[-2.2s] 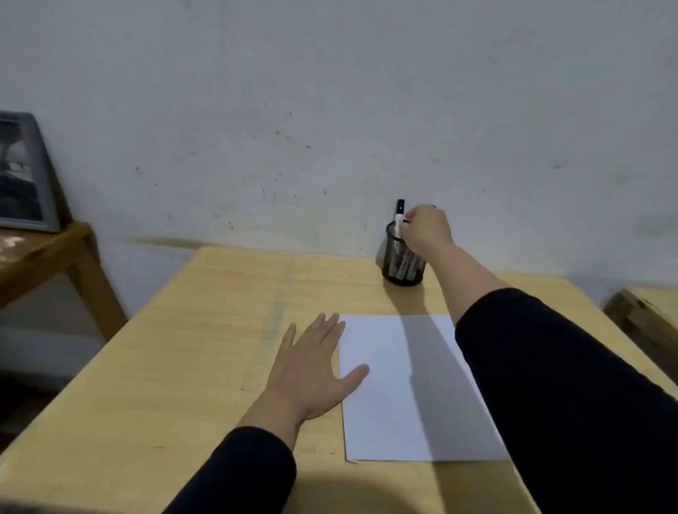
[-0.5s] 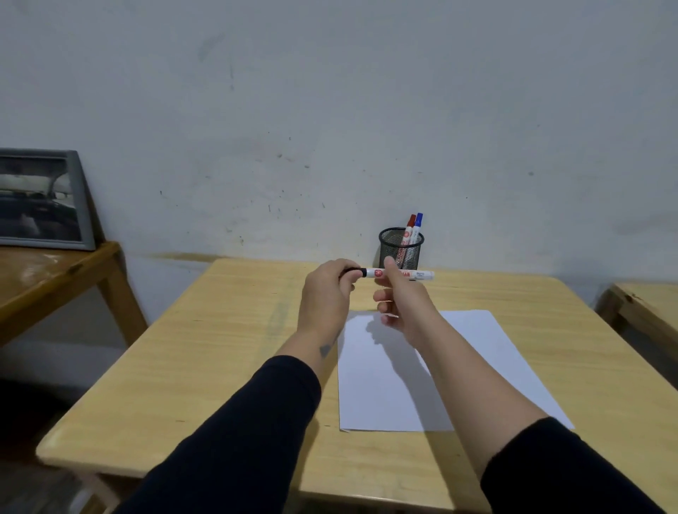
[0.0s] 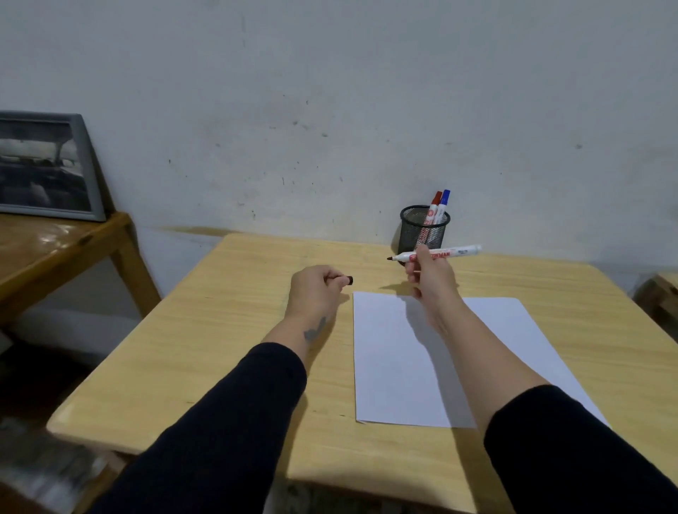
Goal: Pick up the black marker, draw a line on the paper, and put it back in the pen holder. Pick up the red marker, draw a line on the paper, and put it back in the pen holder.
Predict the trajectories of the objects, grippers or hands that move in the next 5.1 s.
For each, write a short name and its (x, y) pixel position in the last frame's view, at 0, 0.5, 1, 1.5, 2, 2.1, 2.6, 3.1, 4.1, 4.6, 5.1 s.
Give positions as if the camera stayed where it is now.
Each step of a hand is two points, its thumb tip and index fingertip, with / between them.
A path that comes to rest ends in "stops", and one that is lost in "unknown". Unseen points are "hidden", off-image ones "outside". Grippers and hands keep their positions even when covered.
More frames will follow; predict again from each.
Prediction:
black marker with white barrel: (434, 253) (397, 264) (391, 269) (410, 263) (436, 236) (438, 229) (465, 226) (438, 228) (409, 217) stops
black marker cap: (347, 280) (341, 295) (341, 295) (341, 295) (365, 247) (369, 236) (403, 230) (400, 219) (411, 191) stops
red marker with white barrel: (429, 217) (429, 217) (429, 217) (429, 217) (429, 217) (429, 217) (429, 217) (429, 217) (429, 217) (425, 212) (432, 178)
red marker cap: (436, 197) (436, 197) (436, 197) (436, 197) (436, 197) (436, 197) (436, 197) (436, 197) (431, 195) (429, 193) (436, 158)
left hand: (342, 276)/(348, 279) (356, 302)/(332, 277) (357, 303)/(330, 275) (349, 291)/(348, 262) (362, 249)/(362, 242) (367, 239)/(368, 232) (401, 233)/(407, 226) (395, 217)/(404, 215) (423, 253)/(413, 228) stops
right hand: (419, 247)/(409, 259) (367, 262)/(362, 262) (366, 270)/(366, 288) (373, 260)/(382, 264) (400, 228)/(401, 235) (400, 224)/(403, 226) (419, 231)/(428, 219) (430, 224)/(442, 192) (430, 193)/(437, 192) (425, 196)/(434, 188) (432, 173)/(434, 159)

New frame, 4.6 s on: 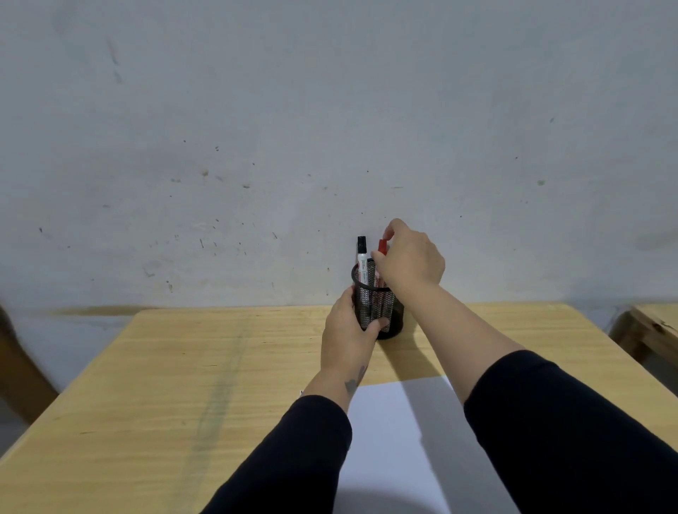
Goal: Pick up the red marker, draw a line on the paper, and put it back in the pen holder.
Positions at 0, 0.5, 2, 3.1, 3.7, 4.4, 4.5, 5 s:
red marker with white barrel: (380, 278) (383, 242) (400, 375) (358, 368) (354, 350) (379, 345) (385, 348) (406, 352)
red marker cap: (382, 247) (385, 209) (334, 374) (287, 422) (299, 427) (299, 427) (299, 427) (297, 416)
left hand: (387, 317)/(367, 287) (387, 322)/(370, 291) (330, 363)/(338, 355) (304, 420)/(282, 381) (314, 429)/(291, 380) (306, 424)/(302, 379) (278, 428)/(309, 395) (297, 415)/(296, 413)
right hand: (379, 249)/(387, 239) (383, 225)/(383, 208) (379, 338)/(365, 363) (316, 357)/(310, 364) (325, 357)/(325, 372) (337, 329)/(347, 359) (338, 340)/(355, 364) (371, 365)/(366, 356)

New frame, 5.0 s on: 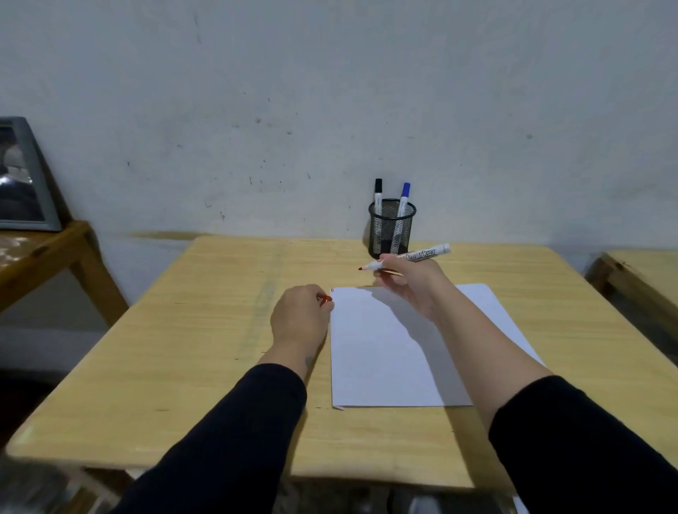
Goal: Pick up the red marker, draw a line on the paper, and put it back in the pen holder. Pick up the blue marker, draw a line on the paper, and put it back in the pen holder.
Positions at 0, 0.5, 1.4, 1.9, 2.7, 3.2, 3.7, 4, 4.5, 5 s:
red marker with white barrel: (407, 258) (410, 201) (387, 218) (396, 195) (386, 213) stops
red marker cap: (325, 300) (339, 222) (339, 228) (374, 187) (386, 185) stops
blue marker with white barrel: (400, 216) (400, 216) (400, 216) (400, 216) (400, 216) (402, 204) (404, 182) (407, 238) (422, 235) (417, 239)
blue marker cap: (406, 190) (406, 190) (406, 190) (406, 190) (406, 190) (409, 183) (395, 154) (388, 204) (374, 231) (339, 265)
left hand: (325, 298)/(324, 300) (335, 226)/(348, 217) (337, 229)/(347, 227) (374, 217)/(353, 187) (393, 241)/(371, 201) (396, 240)/(373, 202) (382, 142)/(383, 139) (389, 190)/(392, 191) (372, 232)/(381, 228) (335, 264)/(339, 261)
right hand: (381, 264)/(377, 261) (380, 214)/(385, 205) (391, 229)/(428, 194) (395, 196)/(391, 190) (402, 186)/(407, 178) (402, 187)/(411, 185) (391, 167)/(416, 137) (387, 210)/(410, 190) (402, 226)/(396, 238) (401, 236)/(394, 243)

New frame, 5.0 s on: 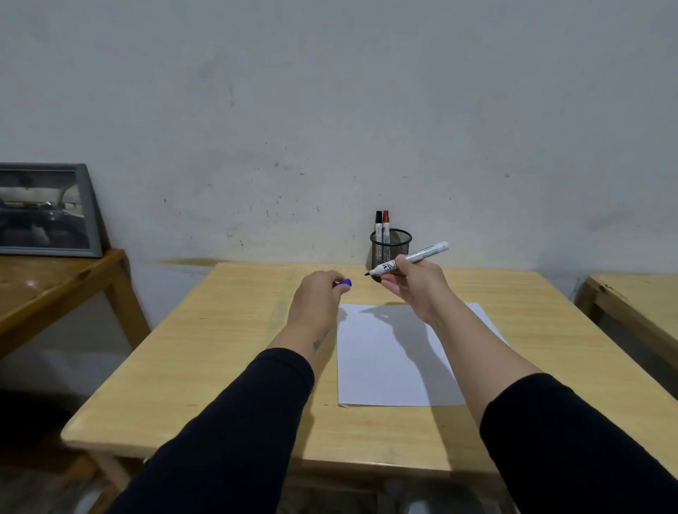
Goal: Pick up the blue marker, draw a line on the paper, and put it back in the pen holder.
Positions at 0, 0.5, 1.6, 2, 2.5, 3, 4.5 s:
blue marker with white barrel: (409, 259) (393, 277) (370, 281) (381, 273) (396, 280) (411, 227) (401, 207)
blue marker cap: (344, 283) (329, 313) (320, 313) (316, 314) (323, 315) (355, 240) (403, 185)
left hand: (341, 282)/(344, 280) (335, 310)/(332, 302) (342, 321)/(328, 300) (315, 316)/(325, 296) (317, 315)/(326, 313) (351, 243)/(358, 236) (393, 247)/(377, 225)
right hand: (397, 258)/(391, 264) (376, 272)/(371, 281) (350, 285)/(351, 299) (359, 278)/(357, 284) (374, 285)/(375, 286) (384, 234)/(383, 230) (399, 206)/(400, 203)

